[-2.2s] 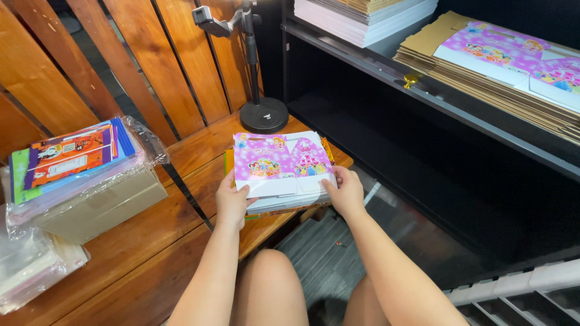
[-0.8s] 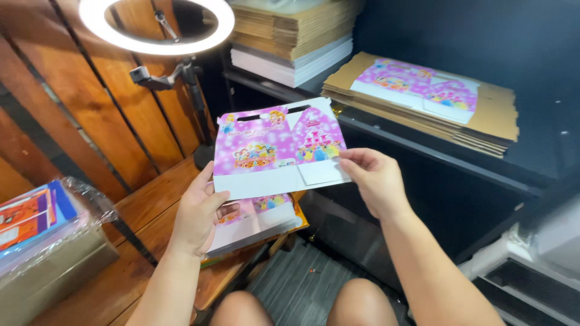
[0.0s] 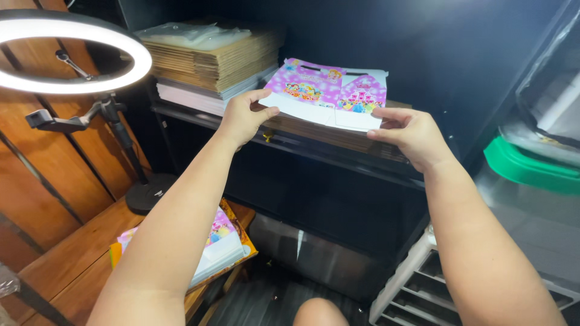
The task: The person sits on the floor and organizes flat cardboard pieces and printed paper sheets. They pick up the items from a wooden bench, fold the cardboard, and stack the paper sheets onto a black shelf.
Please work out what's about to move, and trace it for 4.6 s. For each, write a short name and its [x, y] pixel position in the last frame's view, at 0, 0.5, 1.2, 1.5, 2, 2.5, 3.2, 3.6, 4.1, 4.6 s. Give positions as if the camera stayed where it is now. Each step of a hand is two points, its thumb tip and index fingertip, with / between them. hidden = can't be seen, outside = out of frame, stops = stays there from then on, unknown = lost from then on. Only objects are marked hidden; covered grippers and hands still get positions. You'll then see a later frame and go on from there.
pink princess-print flat gift box: [326, 94] [333, 96] [332, 106] [332, 107] [332, 107] [335, 111] stops
left hand: [280, 109]/[267, 87] [290, 102]/[281, 88] [289, 115]/[284, 107] [290, 116]/[285, 108] [287, 114]/[282, 108] [211, 215]/[212, 210] [168, 274]/[157, 265] stops
right hand: [368, 138]/[378, 112] [366, 130]/[377, 111] [364, 134]/[374, 123] [364, 136]/[373, 125] [362, 130]/[374, 122] [312, 175]/[309, 169] [208, 260]/[207, 245] stops

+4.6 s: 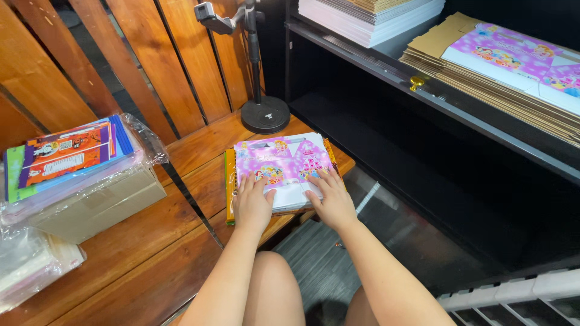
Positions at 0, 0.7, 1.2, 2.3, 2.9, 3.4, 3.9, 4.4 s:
pink princess-print flat gift box: [285, 170] [285, 170] [285, 170] [285, 172] [284, 170] [284, 163] [283, 158] [351, 135]
left hand: [273, 190]/[266, 181] [274, 191]/[267, 181] [268, 190]/[266, 181] [254, 186]/[241, 178] [246, 182]/[239, 175] [246, 178]/[238, 170] [242, 178]/[234, 169] [279, 178]/[270, 145]
right hand: [307, 192]/[310, 178] [306, 193]/[310, 178] [307, 193]/[311, 179] [324, 180]/[335, 170] [325, 184]/[333, 172] [327, 180]/[335, 167] [332, 172]/[333, 159] [425, 159]/[421, 147]

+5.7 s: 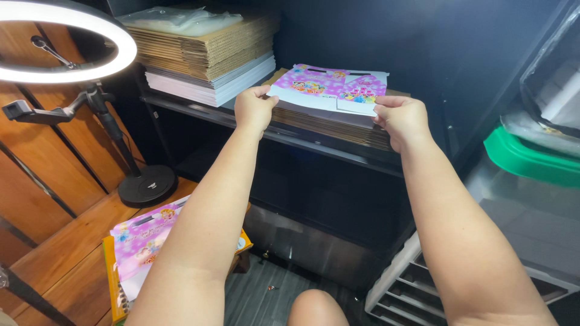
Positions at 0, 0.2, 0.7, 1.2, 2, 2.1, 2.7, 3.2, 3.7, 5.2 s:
pink princess-print flat gift box: [328, 90] [329, 92] [327, 97] [327, 98] [326, 98] stops
left hand: [279, 96]/[268, 87] [278, 101]/[269, 92] [278, 105]/[270, 97] [278, 107]/[273, 102] [276, 105]/[269, 99] [265, 106]/[263, 100] [148, 263]/[143, 258] [162, 271]/[150, 261] [161, 273]/[148, 262] [133, 280]/[108, 273]
right hand: [373, 110]/[378, 98] [375, 110]/[378, 99] [374, 113]/[372, 108] [354, 127]/[371, 113] [353, 119]/[366, 102] [346, 114]/[359, 94] [244, 209]/[244, 201] [204, 250]/[202, 242] stops

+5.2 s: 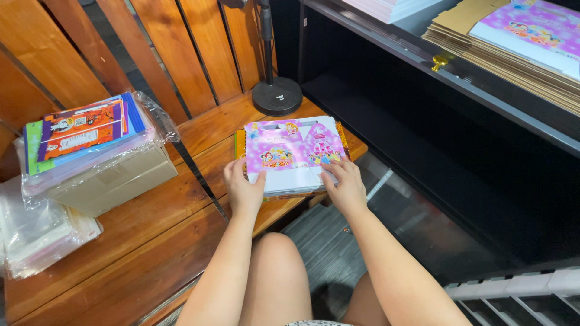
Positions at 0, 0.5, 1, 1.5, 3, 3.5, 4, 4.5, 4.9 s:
pink princess-print flat gift box: [295, 154] [295, 154] [296, 154] [296, 151] [327, 117] [536, 21] outside [570, 28] [568, 34]
left hand: [263, 173]/[246, 160] [262, 175]/[243, 162] [263, 173]/[245, 158] [262, 165]/[247, 155] [266, 151]/[254, 131] [436, 39]/[415, 16] [508, 13]/outside [497, 28]/[488, 7] [500, 31]/[489, 15]
right hand: [322, 174]/[323, 168] [322, 174]/[324, 167] [322, 175]/[324, 168] [332, 170]/[333, 162] [400, 146]/[405, 128] outside outside outside outside

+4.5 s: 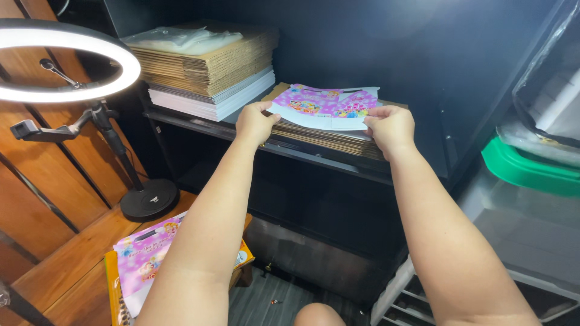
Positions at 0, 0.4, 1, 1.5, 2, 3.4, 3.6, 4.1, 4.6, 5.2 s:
left hand: [279, 116]/[270, 104] [280, 118]/[272, 109] [278, 121]/[274, 113] [274, 125]/[271, 115] [199, 211]/[197, 202] [142, 300]/[112, 289] [142, 300]/[112, 289] [116, 303]/[116, 290] [118, 299]/[118, 290] [120, 297]/[119, 290]
right hand: [367, 121]/[369, 112] [371, 121]/[370, 118] [355, 144]/[369, 130] [356, 142]/[370, 126] [287, 190]/[285, 187] [205, 271]/[207, 257] stops

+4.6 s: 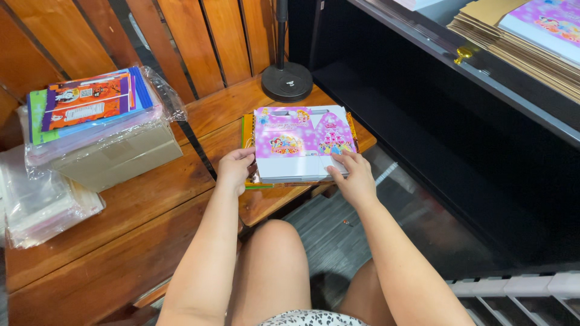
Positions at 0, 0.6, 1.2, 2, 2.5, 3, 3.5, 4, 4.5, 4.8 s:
pink princess-print flat gift box: [304, 142] [304, 142] [304, 142] [306, 143] [308, 142] [320, 136] [345, 109] [524, 40] outside outside
left hand: [254, 155]/[255, 148] [256, 154]/[256, 149] [259, 155]/[255, 149] [260, 155]/[256, 150] [259, 156]/[255, 150] [263, 146]/[261, 141] [282, 118]/[280, 108] [409, 58]/[407, 29] [552, 3]/outside [536, 4]/outside
right hand: [328, 168]/[334, 157] [328, 168]/[333, 156] [333, 163]/[360, 140] [349, 151]/[362, 146] [352, 157]/[356, 148] [365, 160]/[369, 149] [401, 143]/[405, 129] outside outside outside

